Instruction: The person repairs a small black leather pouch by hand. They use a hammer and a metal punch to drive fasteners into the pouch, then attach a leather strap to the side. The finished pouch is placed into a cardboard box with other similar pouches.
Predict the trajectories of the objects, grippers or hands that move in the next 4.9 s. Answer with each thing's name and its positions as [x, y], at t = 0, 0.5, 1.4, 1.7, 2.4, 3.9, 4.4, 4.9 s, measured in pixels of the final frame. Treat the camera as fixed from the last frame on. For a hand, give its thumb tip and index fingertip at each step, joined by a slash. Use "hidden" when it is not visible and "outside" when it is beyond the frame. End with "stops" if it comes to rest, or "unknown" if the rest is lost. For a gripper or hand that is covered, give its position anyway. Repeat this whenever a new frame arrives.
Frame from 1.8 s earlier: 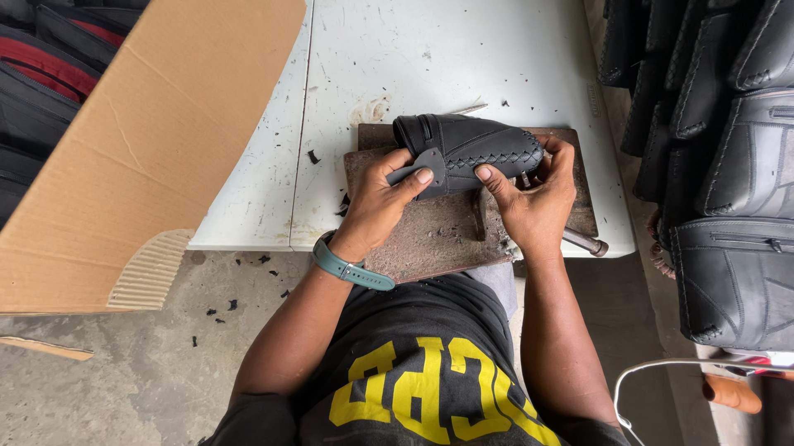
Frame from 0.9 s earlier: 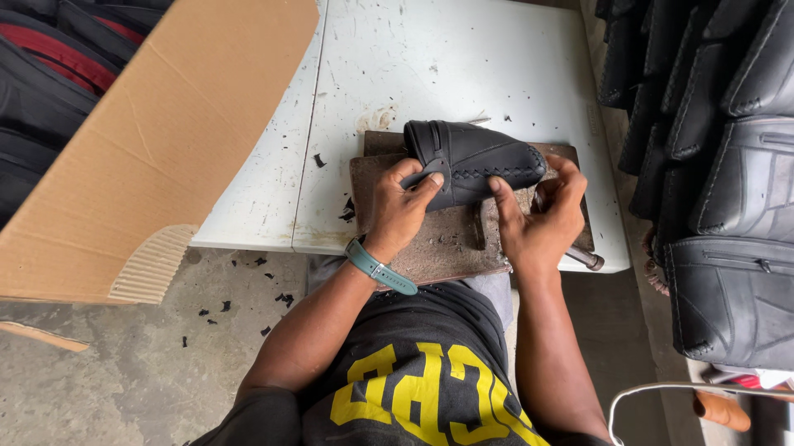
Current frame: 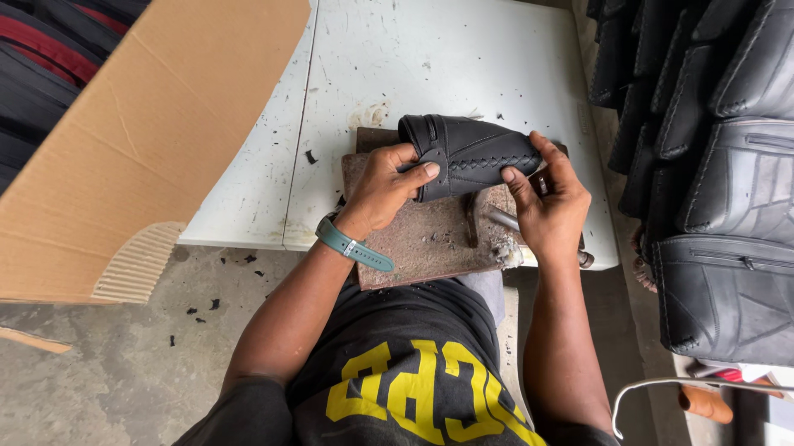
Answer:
black leather pouch with red lining: [469, 155] [470, 155] [446, 147] [432, 144] [381, 121] [408, 117] [426, 138] [406, 125]
small dark leather tab template: [429, 165] [433, 168] [419, 163] [414, 165] [416, 152] [404, 139] [409, 152] [508, 166]
thin silver pen refill: [543, 186] [543, 185] [524, 167] hidden hidden hidden [452, 167] [545, 186]
left hand: [436, 168]/[434, 173] [438, 172]/[438, 173] [427, 166]/[430, 152] [421, 165]/[424, 150] [417, 173]/[420, 158] [415, 144]/[412, 132] [402, 139]/[403, 130] [357, 102]/[373, 106]
right hand: [503, 173]/[536, 139] [501, 170]/[536, 137] [514, 181]/[516, 151] [457, 180]/[454, 159] [439, 180]/[432, 160] [437, 194]/[423, 191] [427, 169]/[432, 179] [529, 182]/[525, 189]

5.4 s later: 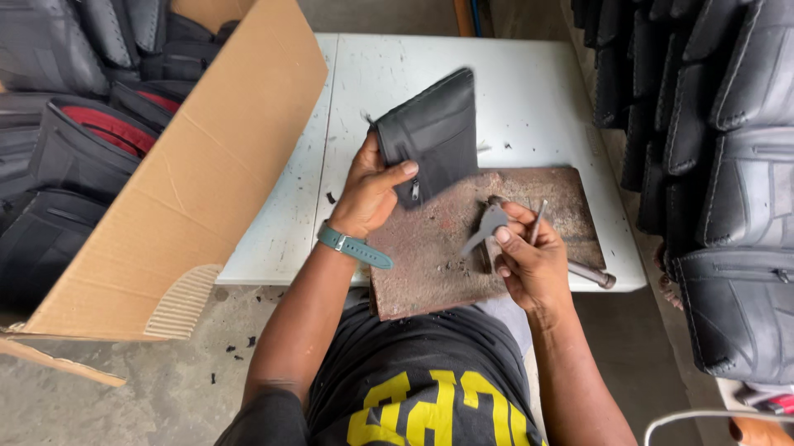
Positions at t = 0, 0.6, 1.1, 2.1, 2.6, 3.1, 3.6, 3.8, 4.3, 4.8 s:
black leather pouch with red lining: [429, 136] [432, 169] [432, 174] [435, 176] [432, 176] [430, 171] [408, 178] [398, 182] [426, 160] [424, 172]
small dark leather tab template: [489, 225] [414, 205] [414, 203] [418, 191] [405, 185] [405, 181] [419, 186] [419, 189] [432, 169] [446, 183]
thin silver pen refill: [537, 223] [471, 208] [466, 212] [513, 218] [509, 217] hidden hidden hidden [460, 209] [465, 213]
left hand: [408, 163]/[409, 130] [391, 197]/[402, 196] [406, 213]/[414, 193] [419, 196]/[423, 182] [412, 189]/[413, 175] [411, 180]/[412, 162] [420, 188]/[418, 185] [420, 193]/[414, 197] [435, 173]/[421, 176] [451, 187]/[444, 188]
right hand: [503, 232]/[507, 216] [433, 213]/[450, 203] [431, 213]/[449, 203] [512, 217]/[497, 206] [503, 218]/[493, 204] [475, 213]/[473, 192] [441, 194]/[437, 177] [447, 200]/[437, 181] [461, 219]/[464, 188] [463, 212]/[461, 203]

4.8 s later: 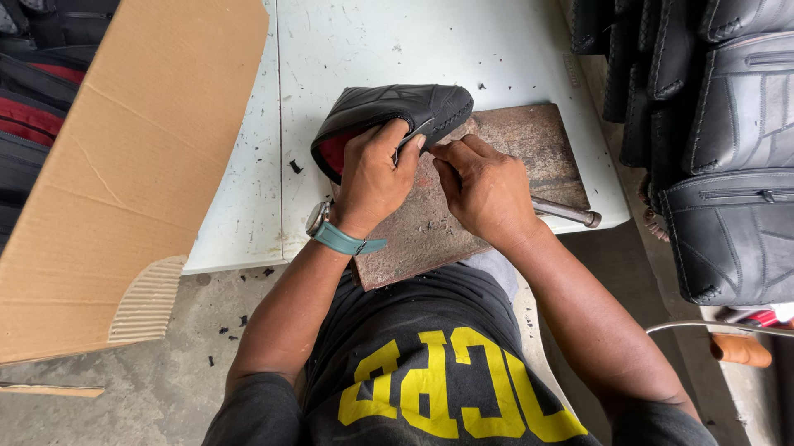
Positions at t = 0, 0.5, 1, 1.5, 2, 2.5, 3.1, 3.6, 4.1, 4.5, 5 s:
black leather pouch with red lining: [390, 121] [394, 121] [415, 87] [391, 126] stops
small dark leather tab template: [416, 131] [431, 132] [424, 155] [418, 174] hidden hidden [427, 208] [427, 208] [432, 211] [433, 211] [441, 215]
thin silver pen refill: [440, 163] [446, 167] [451, 171] [441, 137] [400, 158] hidden hidden [458, 240] [496, 214] hidden hidden
left hand: [422, 135]/[415, 138] [435, 133]/[429, 134] [426, 131]/[431, 131] [425, 180]/[412, 162] [393, 177]/[380, 154] [292, 111]/[279, 120] [298, 126]/[272, 125] [356, 200]/[347, 188] [428, 225]/[417, 207] [428, 220]/[422, 204] [425, 221]/[439, 211]
right hand: [438, 162]/[435, 152] [448, 163]/[441, 153] [470, 174]/[449, 156] [447, 154]/[446, 145] [411, 173]/[428, 156] [384, 228]/[390, 206] [381, 241]/[380, 222] [438, 235]/[441, 231] [469, 203]/[470, 192] [372, 319]/[350, 265] unknown

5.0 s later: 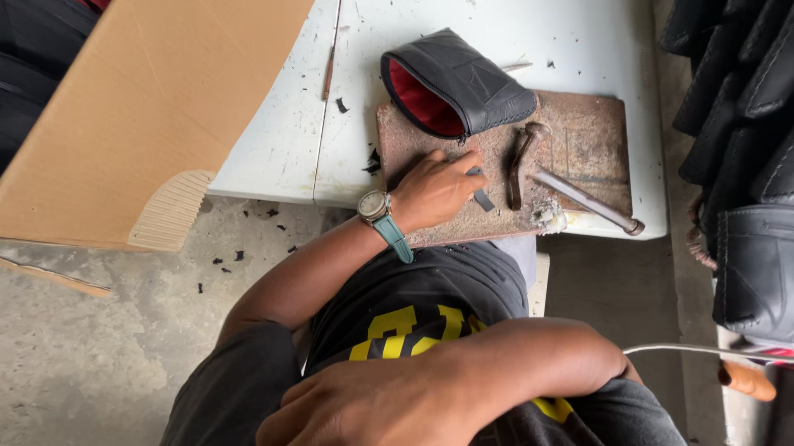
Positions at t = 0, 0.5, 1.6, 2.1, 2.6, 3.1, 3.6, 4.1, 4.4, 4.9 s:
black leather pouch with red lining: [455, 85] [455, 85] [449, 105] [394, 137] [409, 141] [411, 164] [415, 281] [363, 277] [371, 257] [385, 236]
small dark leather tab template: [479, 190] hidden [369, 84] stops
clear white ballpoint pen: hidden [401, 261] [548, 8] [455, 53] [463, 63] stops
grey pen with clip: [515, 67] [515, 67] [515, 67] [515, 67] [505, 75] [562, 45] [573, 58] stops
left hand: [461, 192]/[476, 185] [412, 148]/[418, 134] [462, 161]/[447, 164] [410, 194]/[406, 182] [413, 208]/[410, 199] [426, 217]/[392, 211] [406, 232]/[401, 227] [364, 247]/[360, 231] [387, 233]/[380, 214] [399, 292]/[394, 245]

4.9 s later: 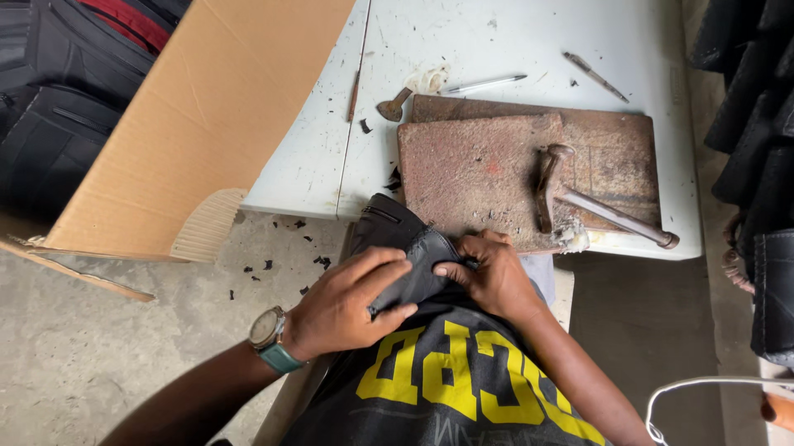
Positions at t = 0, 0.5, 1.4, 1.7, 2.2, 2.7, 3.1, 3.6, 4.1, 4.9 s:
black leather pouch with red lining: [403, 254] [409, 246] [426, 237] [413, 245] [426, 241] [434, 245] [413, 257] [408, 257] [402, 242] [406, 243]
rusty metal punch: [352, 97] [352, 97] [352, 97] [352, 97] [352, 97] [352, 97] [352, 97] [352, 97] [352, 97] [379, 93]
left hand: [415, 310]/[411, 263] [422, 286]/[411, 262] [435, 297]/[432, 266] [414, 329]/[437, 283] [432, 289]/[443, 259] [430, 294]/[439, 252] [429, 223]/[422, 205] [435, 208]/[428, 195] [412, 148]/[409, 151] [395, 115]/[391, 98]
right hand: [436, 274]/[459, 262] [442, 246]/[452, 230] [443, 223]/[454, 223] [444, 253]/[445, 232] [455, 242]/[476, 220] [461, 274]/[470, 231] [451, 276]/[461, 235] [432, 296]/[455, 223] [424, 271]/[434, 243] [426, 280]/[427, 243]

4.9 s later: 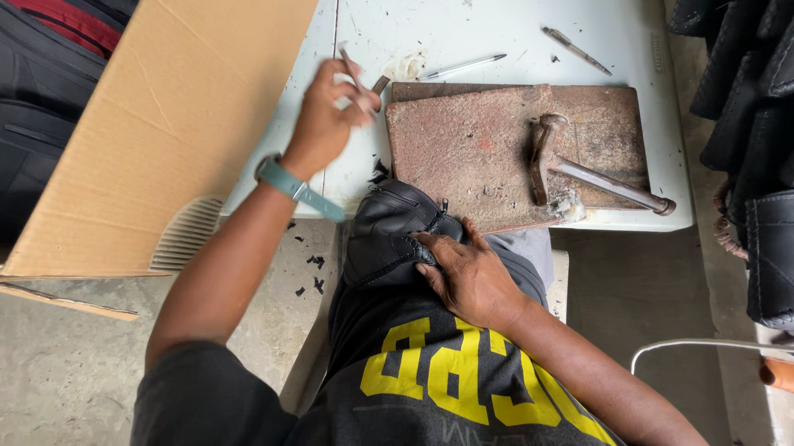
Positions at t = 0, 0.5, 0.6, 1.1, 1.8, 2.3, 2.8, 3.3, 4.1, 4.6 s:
black leather pouch with red lining: [397, 235] [395, 248] [395, 249] [397, 249] [414, 253] [418, 249] [418, 250] [418, 254] [412, 255] [407, 256]
metal hammer: [583, 173] [583, 173] [583, 173] [583, 173] [587, 164] [524, 183] [565, 155] [553, 168] stops
rusty metal punch: [356, 82] [412, 177] [414, 180] [417, 183] [436, 206] [434, 205] [439, 209] [431, 207] [429, 192] [428, 194]
left hand: [374, 103]/[369, 86] [428, 196]/[414, 191] [430, 198]/[416, 192] [429, 205]/[416, 194] [440, 220]/[434, 214] [442, 222]/[433, 215] [443, 221]/[436, 215] [438, 224]/[435, 215] [436, 210]/[428, 207] [440, 213]/[434, 209]
right hand: [420, 272]/[418, 234] [419, 276]/[421, 242] [420, 275]/[422, 242] [419, 276]/[422, 241] [570, 166]/[582, 152] [535, 186]/[538, 173] [556, 172]/[563, 145] [524, 241]/[508, 205] [466, 282]/[438, 238] [477, 287]/[454, 242]

